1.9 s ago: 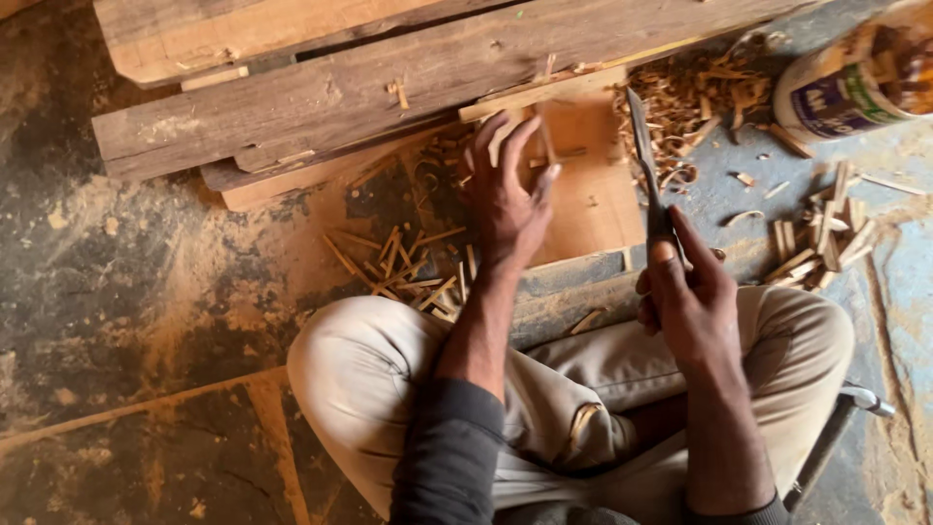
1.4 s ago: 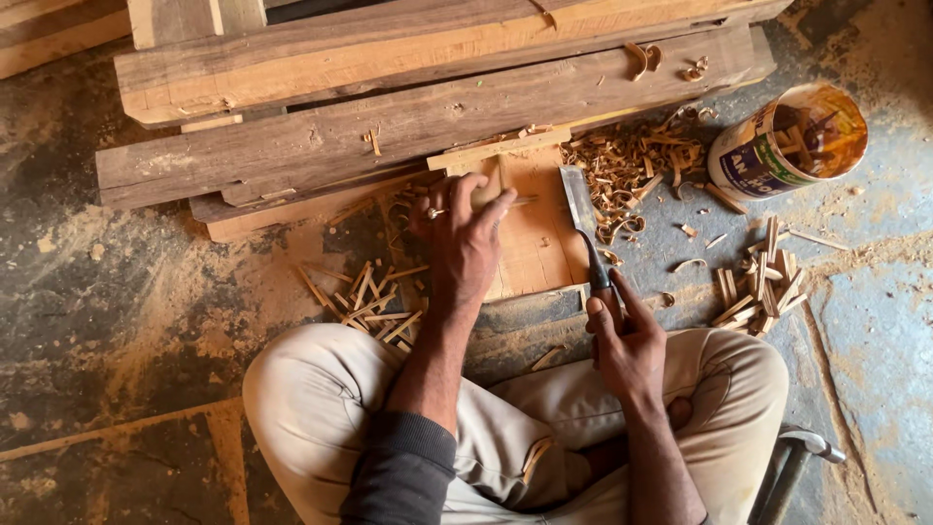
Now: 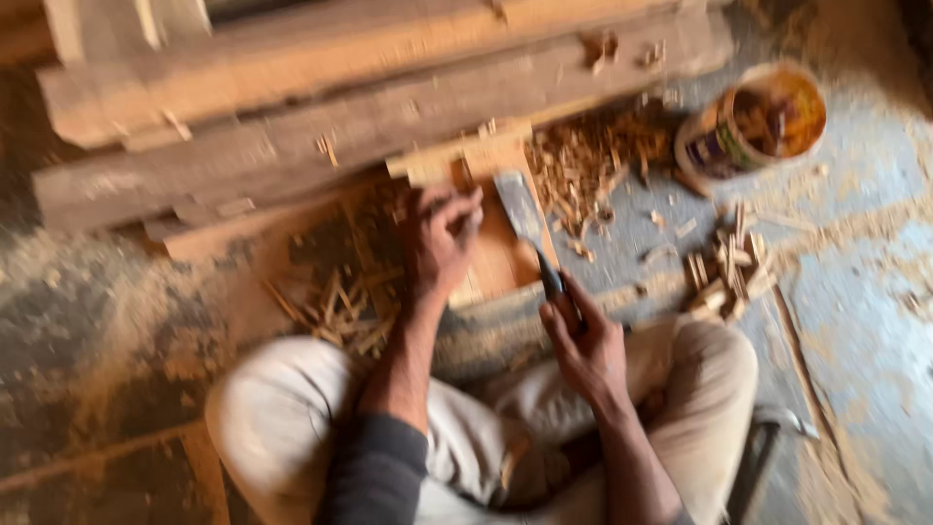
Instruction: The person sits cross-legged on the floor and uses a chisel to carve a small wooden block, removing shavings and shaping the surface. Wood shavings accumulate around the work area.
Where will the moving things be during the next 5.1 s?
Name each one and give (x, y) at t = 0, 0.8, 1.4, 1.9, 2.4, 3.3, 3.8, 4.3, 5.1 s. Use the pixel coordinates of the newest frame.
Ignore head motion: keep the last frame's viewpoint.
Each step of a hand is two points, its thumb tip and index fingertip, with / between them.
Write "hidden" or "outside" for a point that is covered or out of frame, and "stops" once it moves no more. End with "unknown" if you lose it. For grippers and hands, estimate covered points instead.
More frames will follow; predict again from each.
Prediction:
wide steel chisel: (535, 245) (652, 308) (585, 341) (580, 334) (573, 329) (599, 331) (600, 322) (610, 312) (606, 290)
small wooden peg: (468, 175) (551, 188) (505, 200) (508, 203) (509, 199) (506, 199) (495, 204) (515, 206) (503, 202)
left hand: (486, 210)/(477, 208) (554, 234)/(550, 207) (518, 259)/(512, 216) (504, 270)/(513, 219) (507, 265)/(513, 217) (528, 243)/(519, 216) (526, 242)/(514, 229) (527, 248)/(516, 243) (527, 239)/(521, 220)
right hand: (557, 308)/(578, 271) (695, 380)/(717, 323) (636, 438)/(644, 376) (616, 425)/(621, 369) (611, 422)/(622, 366) (632, 417)/(646, 372) (632, 410)/(651, 363) (641, 390)/(660, 342) (639, 371)/(647, 328)

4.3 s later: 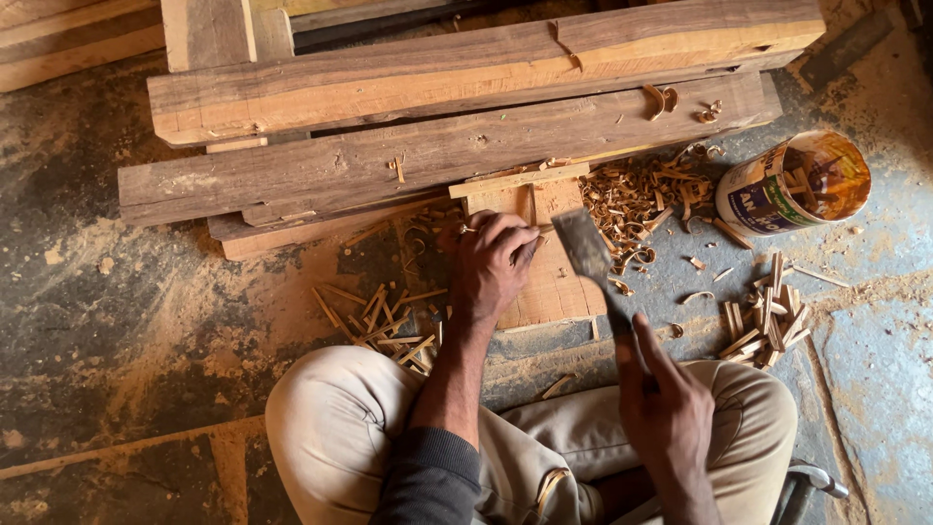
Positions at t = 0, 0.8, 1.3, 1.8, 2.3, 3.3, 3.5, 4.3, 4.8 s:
wide steel chisel: (602, 283) (601, 270) (588, 288) (581, 283) (575, 272) (549, 210) (561, 223) (686, 267) (671, 266)
small wooden peg: (532, 206) (523, 203) (525, 200) (523, 199) (526, 192) (524, 158) (527, 181) (575, 197) (575, 191)
left hand: (541, 240)/(531, 235) (541, 234)/(537, 217) (534, 239)/(532, 209) (528, 240)/(534, 211) (530, 228)/(530, 220) (534, 201)/(517, 204) (538, 221)/(518, 196) (583, 225)/(567, 231) (591, 221)/(581, 195)
right hand: (623, 343)/(640, 307) (624, 333)/(633, 302) (618, 353)/(627, 318) (612, 346)/(617, 313) (590, 331)/(594, 287) (553, 265)/(561, 228) (582, 285)/(597, 255) (681, 334)/(687, 308) (687, 330)/(694, 299)

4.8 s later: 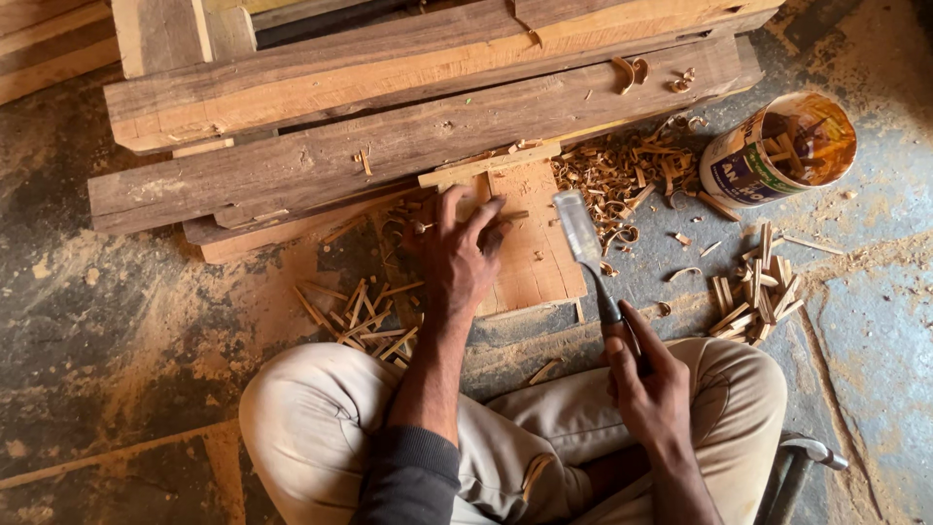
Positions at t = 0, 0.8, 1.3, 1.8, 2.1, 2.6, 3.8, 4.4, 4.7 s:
wide steel chisel: (593, 268) (504, 274) (486, 242) (492, 251) (477, 198) (473, 186) (571, 248) (592, 258) (613, 257)
small wooden peg: (488, 193) (468, 181) (461, 174) (466, 170) (460, 141) hidden (486, 170) (496, 175) hidden
left hand: (509, 223)/(495, 196) (474, 229)/(471, 203) (468, 222)/(468, 200) (466, 220)/(465, 200) (476, 200)/(467, 183) (465, 190)/(463, 160) (503, 207)/(483, 212) (506, 218)/(500, 193) (497, 188)/(496, 174)
right hand: (608, 339)/(622, 302) (516, 343)/(529, 297) (494, 314)/(507, 268) (496, 301)/(513, 254) (484, 273)/(499, 229) (479, 256)/(496, 210) (586, 316)/(606, 280) (609, 331)/(626, 292) (634, 325)/(638, 294)

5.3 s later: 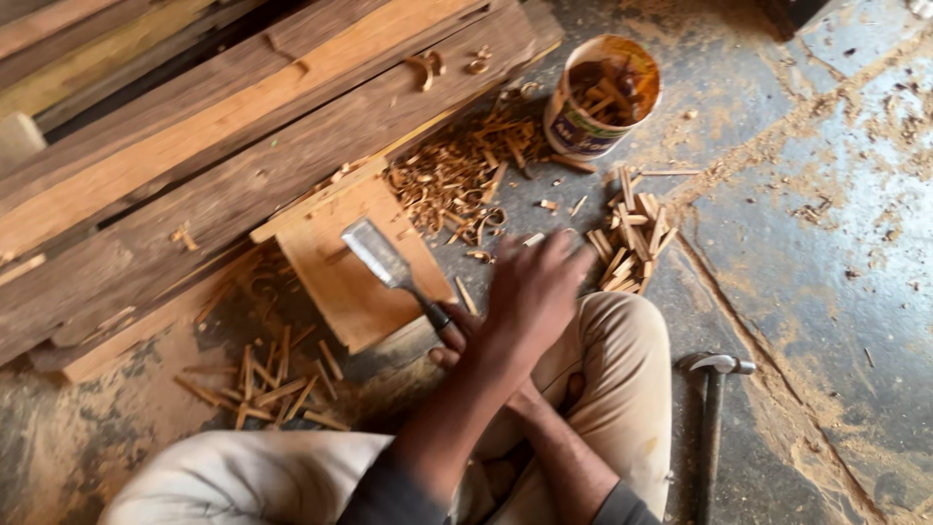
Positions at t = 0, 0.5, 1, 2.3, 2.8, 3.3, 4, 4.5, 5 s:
wide steel chisel: (410, 287) (432, 274) (407, 294) (401, 260) (387, 265) (381, 268) (357, 296) (322, 300) (313, 305)
left hand: (564, 273)/(586, 250) (660, 270)/(682, 231) (605, 186)/(632, 163) (274, 231)/(293, 205) (312, 254)/(284, 233) (303, 251)/(284, 225) (293, 264)/(267, 230) (296, 265)/(266, 234) (307, 273)/(275, 235)
right hand: (438, 346)/(432, 310) (445, 326)/(443, 294) (453, 334)/(453, 301) (417, 333)/(429, 292) (412, 325)/(418, 287) (404, 332)/(414, 291) (395, 361)/(403, 314) (355, 364)/(356, 316) (345, 366)/(343, 318)

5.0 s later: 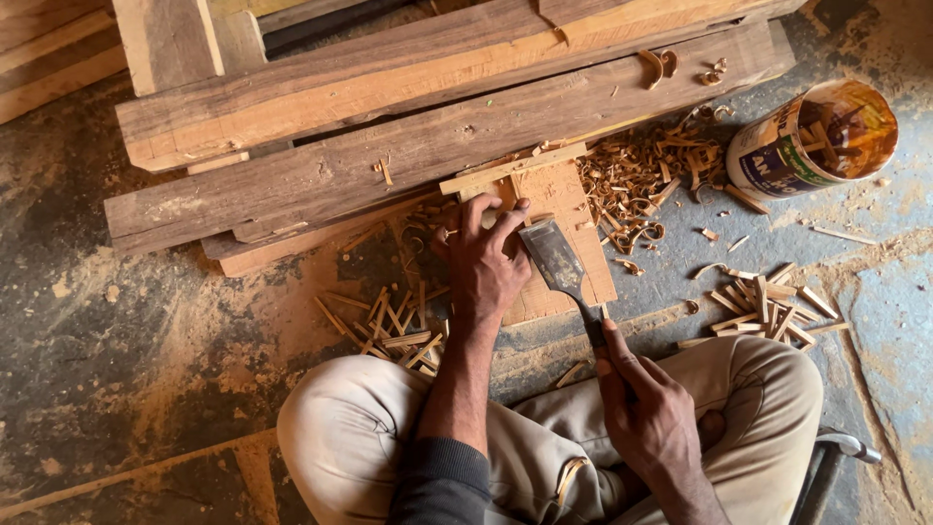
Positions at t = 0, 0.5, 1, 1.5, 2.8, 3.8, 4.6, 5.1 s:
wide steel chisel: (576, 295) (572, 272) (561, 244) (570, 261) (555, 227) (632, 253) (611, 274) (583, 285)
small wooden peg: (516, 195) (521, 185) (516, 172) (515, 180) (515, 177) (532, 195) (520, 192) (516, 195)
left hand: (525, 251)/(520, 208) (524, 220)/(519, 230) (527, 213)/(513, 222) (517, 220)/(514, 199) (532, 216)/(519, 197) (548, 221)/(530, 232) (543, 233)/(522, 198) (523, 236)/(518, 197)
right hand: (602, 364)/(609, 317) (596, 342)/(607, 296) (571, 305)/(581, 262) (581, 316)/(591, 269) (583, 292)/(592, 259) (649, 324)/(652, 293) (633, 335)/(648, 301) (608, 348)/(617, 311)

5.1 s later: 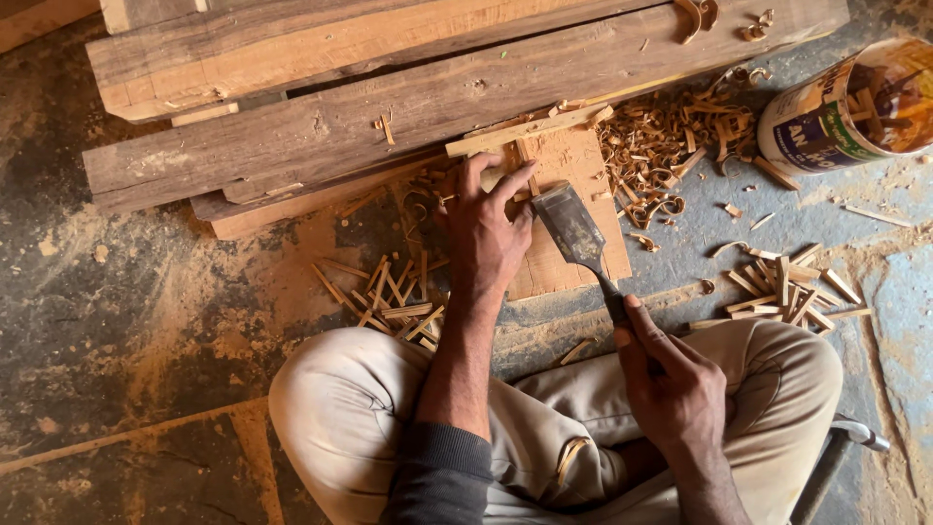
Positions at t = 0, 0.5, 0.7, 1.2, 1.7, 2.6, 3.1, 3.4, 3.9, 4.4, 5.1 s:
wide steel chisel: (596, 267) (593, 266) (591, 267) (587, 254) (577, 233) (557, 208) (626, 198) (641, 260) (609, 276) (594, 268) (572, 222)
small wooden peg: (526, 165) (526, 163) (526, 163) (524, 157) (524, 145) (515, 132) (523, 159) (522, 165) (531, 161) (525, 158) (523, 136)
left hand: (532, 211)/(528, 167) (534, 212)/(528, 168) (533, 208)/(528, 166) (525, 198)/(531, 195) (531, 187)/(523, 191) (523, 195)/(522, 175) (545, 196)/(516, 174) (543, 205)/(530, 192) (540, 210)/(536, 171) (532, 214)/(534, 171) (534, 179)/(535, 178)
right hand: (620, 336)/(632, 296) (612, 335)/(624, 294) (613, 334)/(624, 293) (607, 326)/(616, 280) (586, 299)/(600, 249) (554, 268)/(568, 219) (638, 276)/(622, 271) (665, 327)/(669, 292) (638, 351)/(655, 305) (626, 340)/(635, 296) (576, 294)/(598, 247)

